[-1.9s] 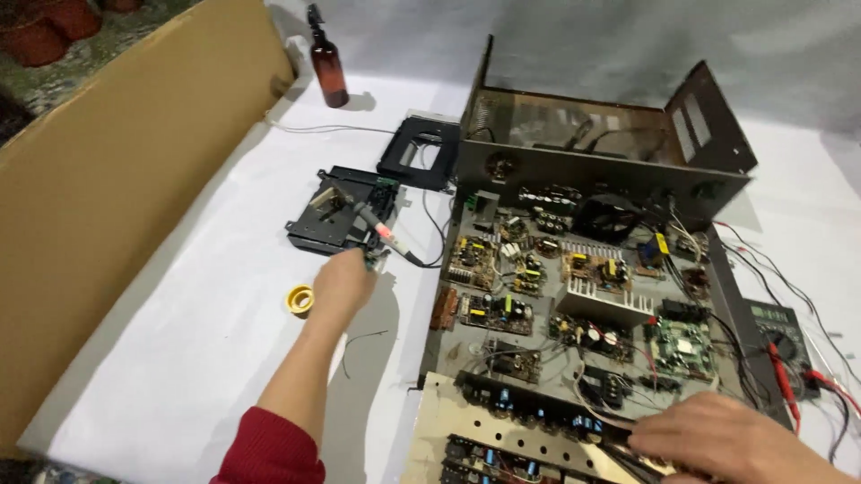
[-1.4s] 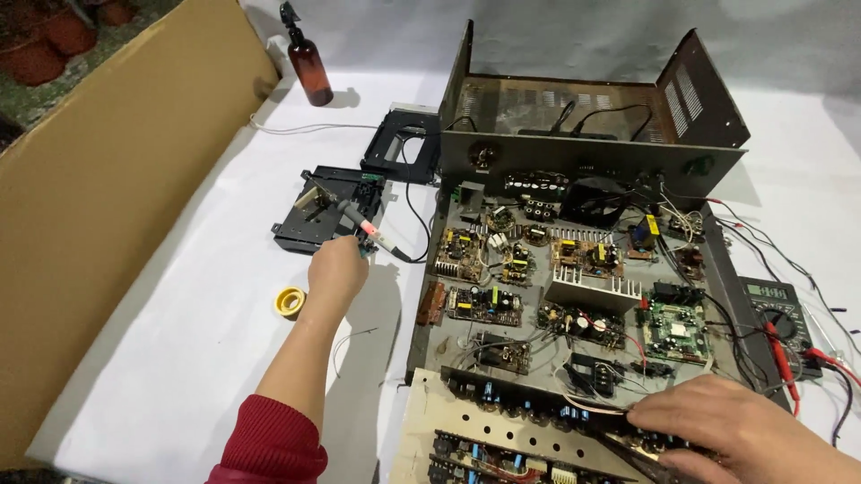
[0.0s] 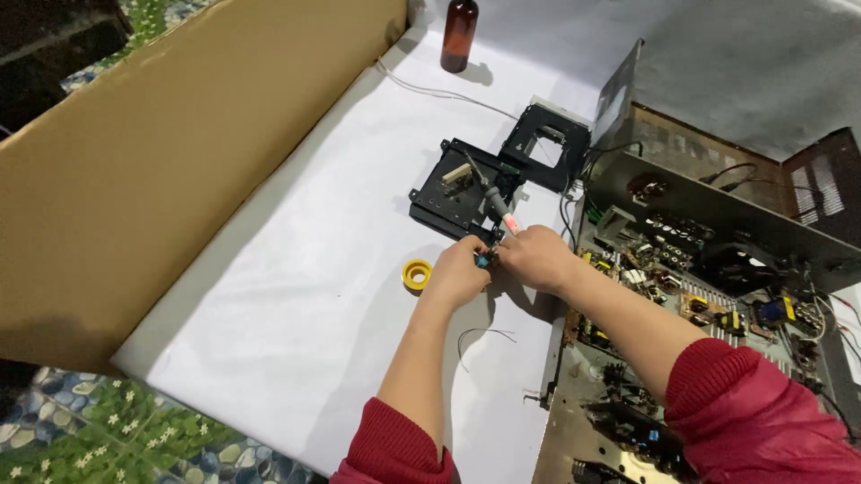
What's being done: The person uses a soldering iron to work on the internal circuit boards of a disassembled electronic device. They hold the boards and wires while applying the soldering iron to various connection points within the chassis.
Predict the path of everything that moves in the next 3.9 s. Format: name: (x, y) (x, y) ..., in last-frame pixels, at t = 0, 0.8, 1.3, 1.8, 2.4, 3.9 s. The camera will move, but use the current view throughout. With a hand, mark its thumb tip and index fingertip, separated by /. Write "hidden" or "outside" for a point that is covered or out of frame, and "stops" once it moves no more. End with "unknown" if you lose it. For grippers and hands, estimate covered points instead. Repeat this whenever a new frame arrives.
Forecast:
teal cigarette lighter: (482, 259) (491, 263) (652, 337) (733, 369) (703, 356) (608, 301)
gray translucent glue stick: hidden (569, 251) (738, 351) (814, 424) outside outside
left hand: (478, 276)/(484, 255) (488, 278)/(493, 260) (688, 370)/(685, 348) (771, 403)/(761, 387) (720, 390)/(713, 351) (632, 311)/(612, 315)
right hand: (512, 255)/(511, 258) (562, 259)/(552, 248) (708, 344)/(696, 340) (771, 416)/(766, 399) (842, 438)/(834, 434) outside

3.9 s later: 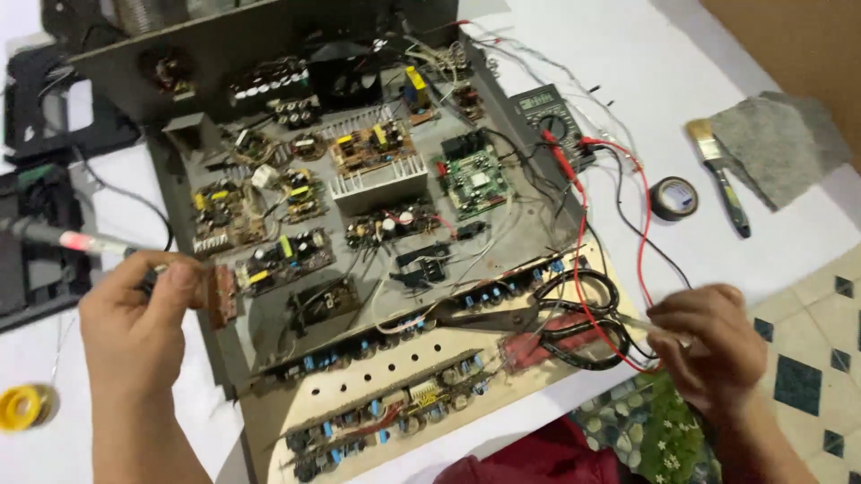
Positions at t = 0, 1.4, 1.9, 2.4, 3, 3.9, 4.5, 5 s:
teal cigarette lighter: (152, 280) (361, 382) (332, 368) (286, 315) (305, 304) (308, 299) (307, 299) (235, 295)
gray translucent glue stick: (648, 327) (429, 365) (424, 325) (395, 303) (364, 277) (360, 275) (356, 278) (487, 227)
left hand: (190, 262)/(197, 274) (343, 355)/(365, 396) (312, 342)/(334, 382) (266, 286)/(283, 334) (287, 262)/(318, 303) (285, 272)/(323, 296) (287, 267)/(329, 294) (181, 281)/(245, 252)
right hand: (661, 324)/(664, 325) (421, 381)/(433, 361) (418, 341)/(434, 325) (386, 318)/(401, 302) (356, 280)/(369, 272) (348, 282)/(363, 272) (344, 284)/(357, 274) (475, 242)/(482, 226)

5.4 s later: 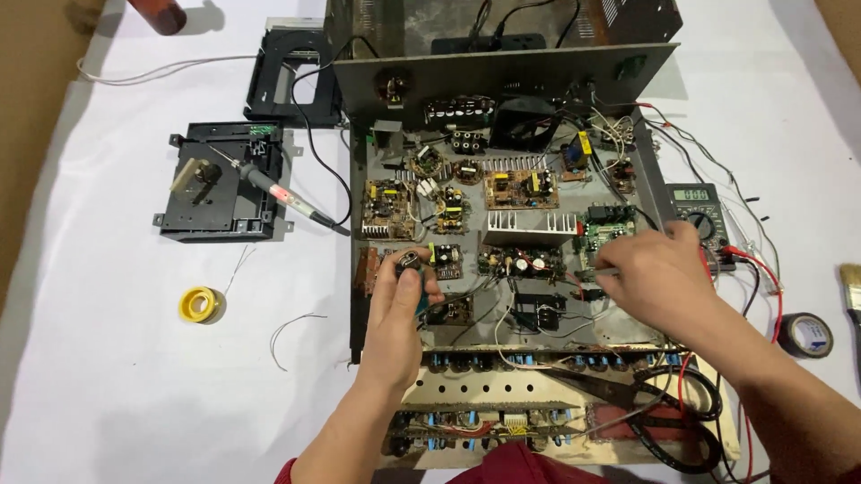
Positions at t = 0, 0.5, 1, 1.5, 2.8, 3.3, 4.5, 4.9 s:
teal cigarette lighter: (416, 282) (421, 284) (426, 287) (429, 288) (430, 291) (443, 305) (476, 289) (473, 283)
gray translucent glue stick: (596, 274) (580, 284) (580, 284) (581, 285) (579, 276) (587, 267) (530, 285) (530, 293)
left hand: (412, 271)/(429, 256) (445, 279)/(444, 261) (453, 281)/(450, 268) (457, 288)/(455, 278) (454, 283)/(456, 296) (445, 277)/(454, 309) (467, 261)/(482, 289) (461, 252)/(484, 280)
right hand: (597, 276)/(605, 279) (585, 289)/(587, 279) (585, 287)/(587, 280) (584, 287)/(587, 281) (583, 274)/(602, 294) (590, 261)/(607, 292) (534, 290)/(548, 297) (531, 300)/(546, 308)

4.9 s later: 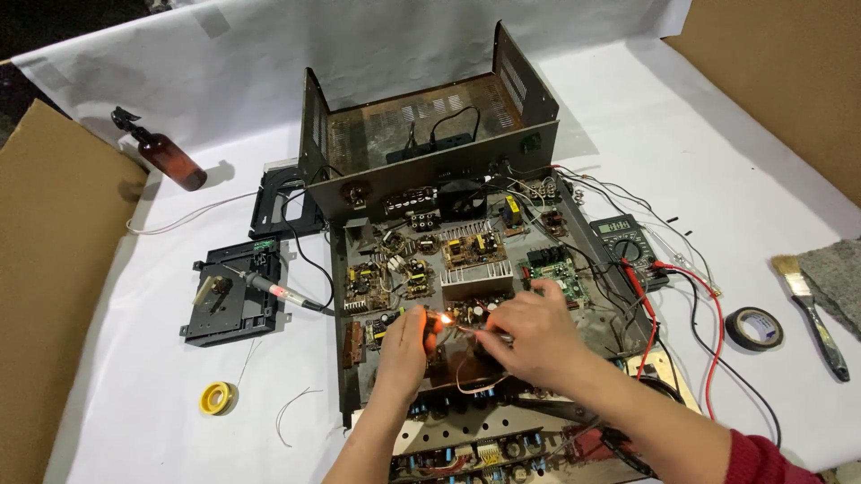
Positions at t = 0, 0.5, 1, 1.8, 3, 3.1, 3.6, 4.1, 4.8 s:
teal cigarette lighter: (430, 332) (422, 317) (441, 312) hidden hidden hidden hidden hidden (459, 311)
gray translucent glue stick: (475, 331) (523, 266) (517, 276) hidden hidden hidden hidden hidden hidden
left hand: (415, 307)/(441, 328) (439, 305)/(432, 296) (456, 316)/(454, 299) (449, 320)/(464, 286) (454, 325)/(463, 284) (454, 326)/(462, 284) (455, 328)/(464, 285) stops
right hand: (476, 336)/(493, 341) (527, 263)/(541, 284) (531, 268)/(538, 283) (526, 269)/(533, 283) (527, 271)/(533, 273) (528, 271)/(535, 276) (531, 266)/(545, 285) (540, 248)/(547, 263) (514, 261)/(519, 274)

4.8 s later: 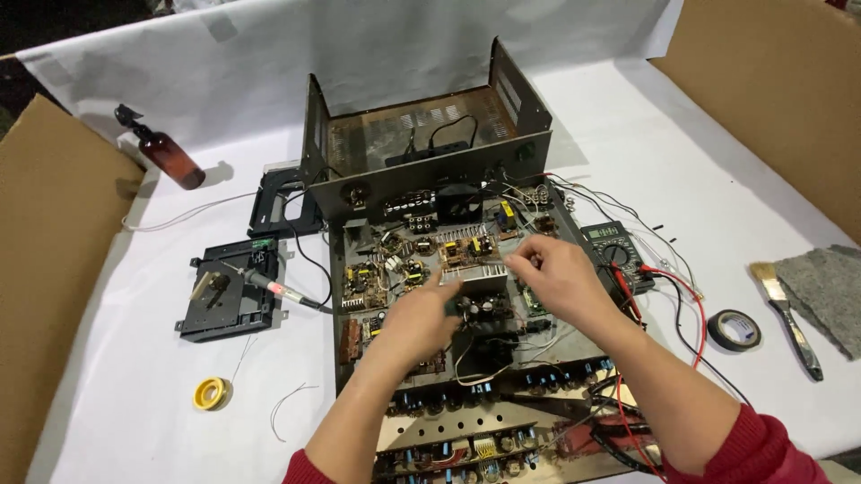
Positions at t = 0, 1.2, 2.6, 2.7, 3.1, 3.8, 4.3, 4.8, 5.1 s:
teal cigarette lighter: (453, 308) (410, 305) (412, 305) (413, 306) (360, 290) (363, 320) (367, 320) stops
gray translucent glue stick: hidden (440, 280) (437, 282) (438, 282) (433, 258) hidden hidden hidden hidden
left hand: (453, 327)/(458, 287) (400, 287)/(412, 306) (405, 292)/(420, 311) (404, 291)/(420, 311) (369, 282)/(376, 283) (372, 311)/(376, 312) (382, 311)/(385, 313) stops
right hand: (508, 258)/(512, 271) (446, 275)/(453, 280) (443, 277)/(451, 283) (442, 275)/(450, 282) (434, 266)/(442, 269) (437, 277)/(438, 273) stops

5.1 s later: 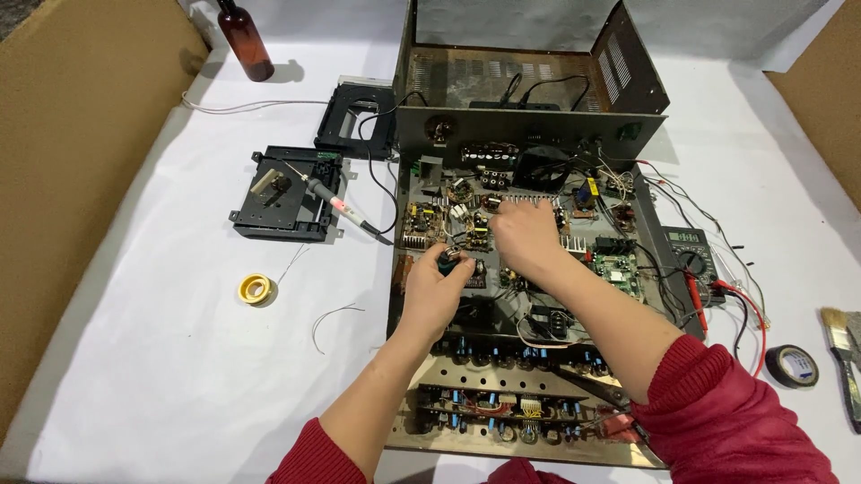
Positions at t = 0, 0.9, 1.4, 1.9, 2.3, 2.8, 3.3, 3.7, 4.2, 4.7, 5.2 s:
gray translucent glue stick: hidden (476, 247) (483, 251) (480, 251) (482, 253) (508, 259) hidden hidden hidden hidden (508, 249)
left hand: (462, 254)/(464, 261) (441, 250)/(457, 252) (447, 238)/(456, 280) (444, 248)/(459, 271) (442, 251)/(460, 275) (409, 238)/(448, 270) (423, 234)/(454, 274) (428, 234)/(457, 276) (431, 233)/(456, 274) (432, 233)/(456, 275) (442, 235)/(461, 277)
right hand: (498, 234)/(504, 241) (480, 241)/(501, 247) (482, 251)/(499, 246) (480, 252)/(495, 246) (481, 250)/(497, 247) (500, 260)/(511, 256) (497, 281)/(512, 275) (503, 283)/(514, 275) (501, 284)/(514, 275) (495, 275)/(512, 277) (516, 254)/(524, 247)

